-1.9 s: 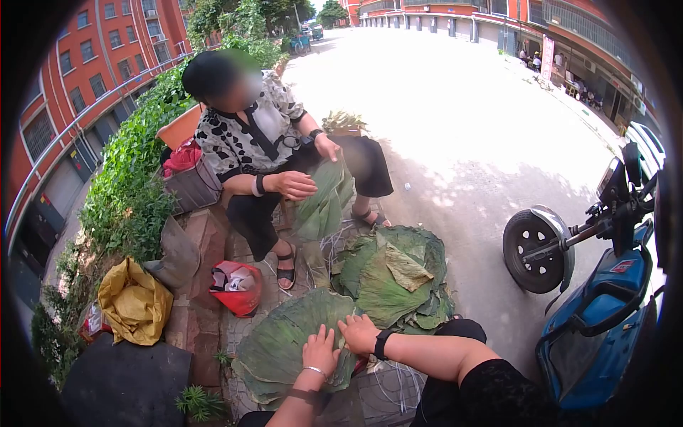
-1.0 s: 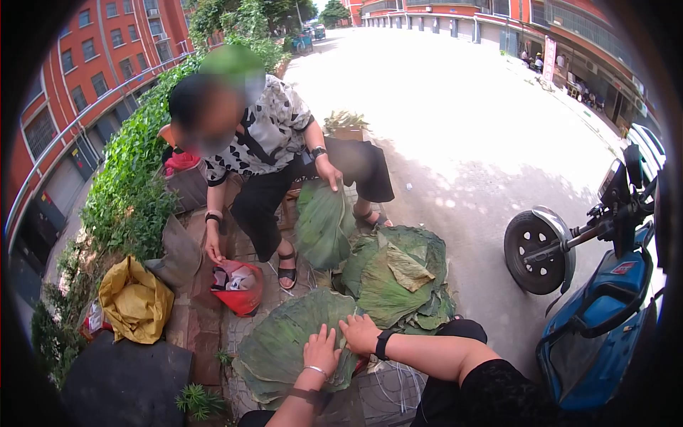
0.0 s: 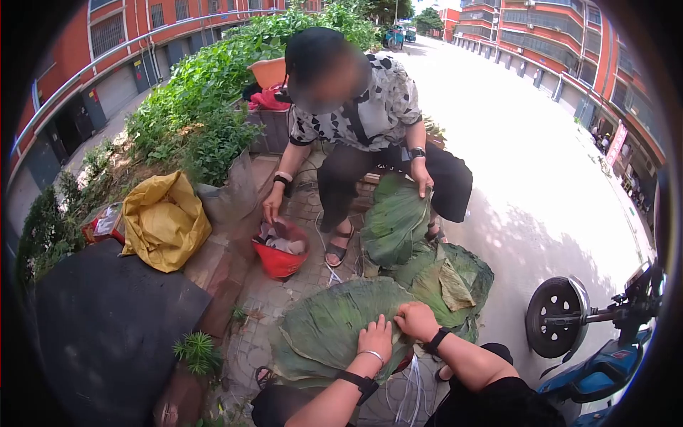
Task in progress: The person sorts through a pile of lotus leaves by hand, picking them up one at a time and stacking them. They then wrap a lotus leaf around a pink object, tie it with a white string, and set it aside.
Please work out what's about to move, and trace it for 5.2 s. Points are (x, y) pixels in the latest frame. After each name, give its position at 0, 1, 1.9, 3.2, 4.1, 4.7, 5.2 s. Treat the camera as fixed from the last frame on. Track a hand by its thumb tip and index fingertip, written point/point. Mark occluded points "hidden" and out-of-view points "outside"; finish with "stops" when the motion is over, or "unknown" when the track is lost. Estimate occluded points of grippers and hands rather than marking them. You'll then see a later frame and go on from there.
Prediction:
layered bundle of lotus leaves: (341, 326) (343, 324) (359, 327) (347, 322) (342, 330) (339, 327) (343, 324)
left hand: (389, 345)/(388, 322) (388, 348)/(391, 324) (387, 351)/(393, 319) (391, 350)/(390, 332) (385, 368)/(386, 353) stops
right hand: (396, 320)/(403, 317) (398, 321)/(403, 315) (417, 303)/(419, 305) (384, 322)/(383, 314) (378, 342)/(366, 326) stops

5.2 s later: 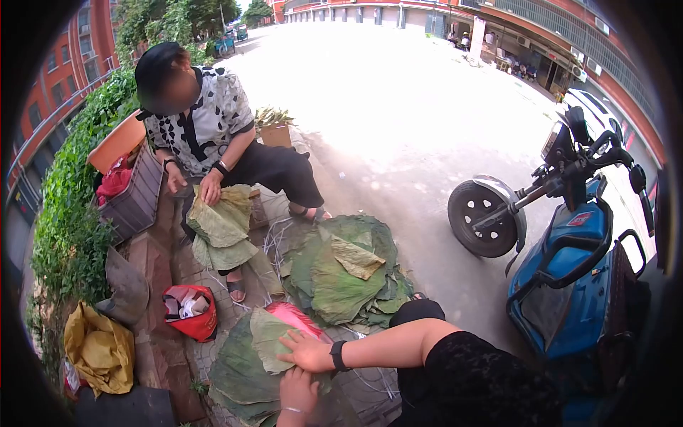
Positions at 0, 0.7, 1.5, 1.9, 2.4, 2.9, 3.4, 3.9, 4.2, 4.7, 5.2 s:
layered bundle of lotus leaves: (256, 361) (262, 368) (258, 375) (255, 380) (259, 376) (259, 370) (261, 368) (259, 371) (260, 370) (268, 357) (266, 356)
left hand: (318, 385)/(311, 369) (246, 402)/(218, 402) (239, 408)/(242, 404) (233, 404)/(211, 404) (232, 392)/(212, 397) (245, 407)/(240, 409) (250, 407)/(263, 406) (239, 407)/(235, 406) (236, 390)/(209, 390) (265, 352)/(241, 350) (269, 360)/(256, 350)

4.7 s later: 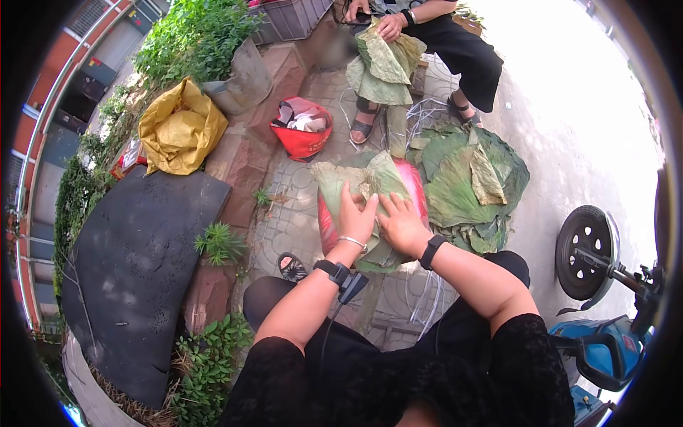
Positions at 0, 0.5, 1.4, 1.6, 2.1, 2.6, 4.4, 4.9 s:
left hand: (368, 197)/(345, 181) (363, 207)/(358, 190) (368, 207)/(371, 193) (378, 218)/(381, 199) (382, 221)/(383, 197) (388, 225)/(377, 192) unknown
right hand: (385, 228)/(377, 211) (386, 232)/(380, 209) (389, 226)/(384, 200) (397, 200)/(397, 178) (388, 217)/(392, 208) stops

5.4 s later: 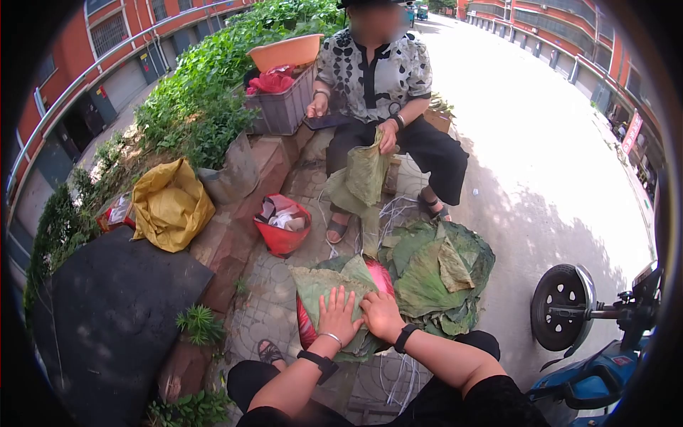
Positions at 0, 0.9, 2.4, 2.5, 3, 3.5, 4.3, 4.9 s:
layered bundle of lotus leaves: (338, 299) (339, 300) (344, 302) (344, 301) (342, 301) (339, 301) (344, 296) (348, 273)
left hand: (361, 319)/(352, 291) (361, 319)/(351, 291) (361, 319)/(352, 291) (362, 319)/(352, 291) (361, 319)/(351, 290) (360, 318)/(350, 290) (342, 311)/(337, 302) (354, 291)/(359, 281)
right hand: (365, 315)/(363, 305) (366, 314)/(363, 305) outside outside (380, 300)/(383, 283) (365, 302)/(372, 295) (373, 293)/(379, 286) (363, 301)/(369, 287)

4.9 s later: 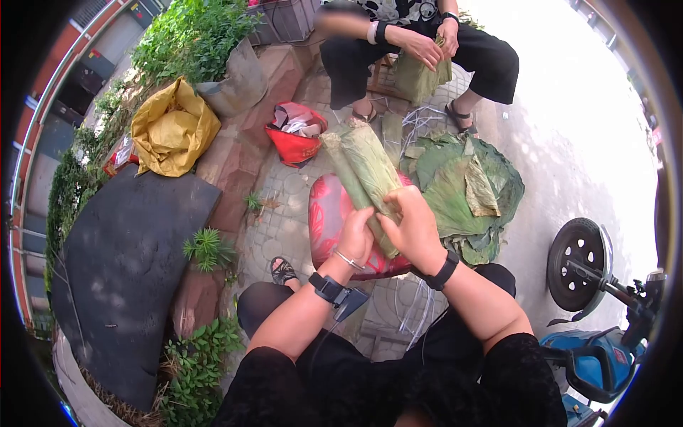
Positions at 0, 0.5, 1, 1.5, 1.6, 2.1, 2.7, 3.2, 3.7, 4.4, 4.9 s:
layered bundle of lotus leaves: (367, 181) (375, 180) (400, 169) (437, 167) (442, 166) (422, 171) (441, 178) (432, 178) (415, 180) (315, 201) (317, 191)
left hand: (374, 204)/(380, 191) (373, 201)/(379, 191) (381, 193)/(388, 191) (410, 202)/(405, 186) (411, 204)/(406, 187) (398, 195)/(391, 178) (410, 197)/(403, 188) (397, 191)/(396, 187) (390, 193)/(395, 188) (285, 215)/(307, 206) (296, 216)/(311, 214)
right hand: (385, 216)/(392, 199) (409, 198)/(415, 174) (409, 203)/(417, 184) (445, 188)/(440, 164) (451, 185)/(443, 165) (435, 190)/(431, 170) (464, 175)/(453, 154) (458, 175)/(448, 159) (484, 170)/(459, 156) (446, 271)/(446, 268) (384, 300)/(387, 294)

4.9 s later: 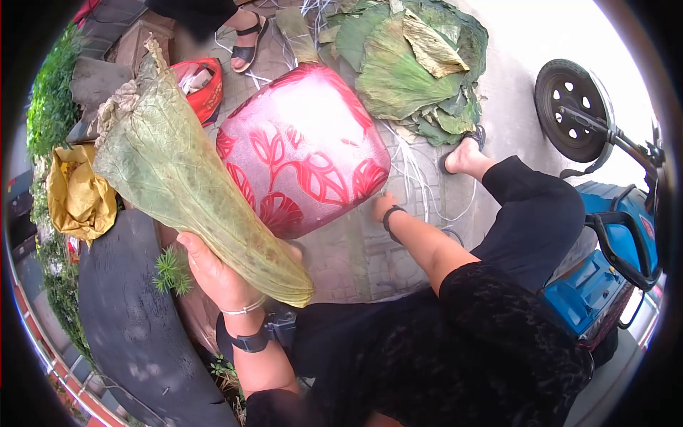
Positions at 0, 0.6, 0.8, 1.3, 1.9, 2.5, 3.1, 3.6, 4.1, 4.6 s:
layered bundle of lotus leaves: (192, 176) (216, 177) (254, 200) (429, 261) (434, 255) (358, 257) (337, 233) (308, 204) (287, 165) (280, 178)
white string: hidden (373, 196) (367, 218) (455, 285) (442, 283) (426, 281) (466, 242) (290, 249) (270, 187) (259, 188)
left hand: (180, 236)/(208, 204) (188, 235)/(222, 202) (215, 242)/(250, 207) (371, 292)/(392, 270) (373, 287)/(384, 276) (317, 273)/(340, 249) (301, 247)/(323, 233) (294, 224)/(298, 220) (277, 185)/(282, 185) (255, 198)/(270, 203)
right hand: (374, 211)/(375, 203) (368, 207)/(372, 204) (361, 215)/(357, 209) (422, 285)/(420, 259) (416, 312)/(406, 284) (453, 304)/(437, 288) (457, 289)/(445, 273) (311, 271)/(298, 264) (271, 216)/(273, 204) (275, 204)/(279, 194)

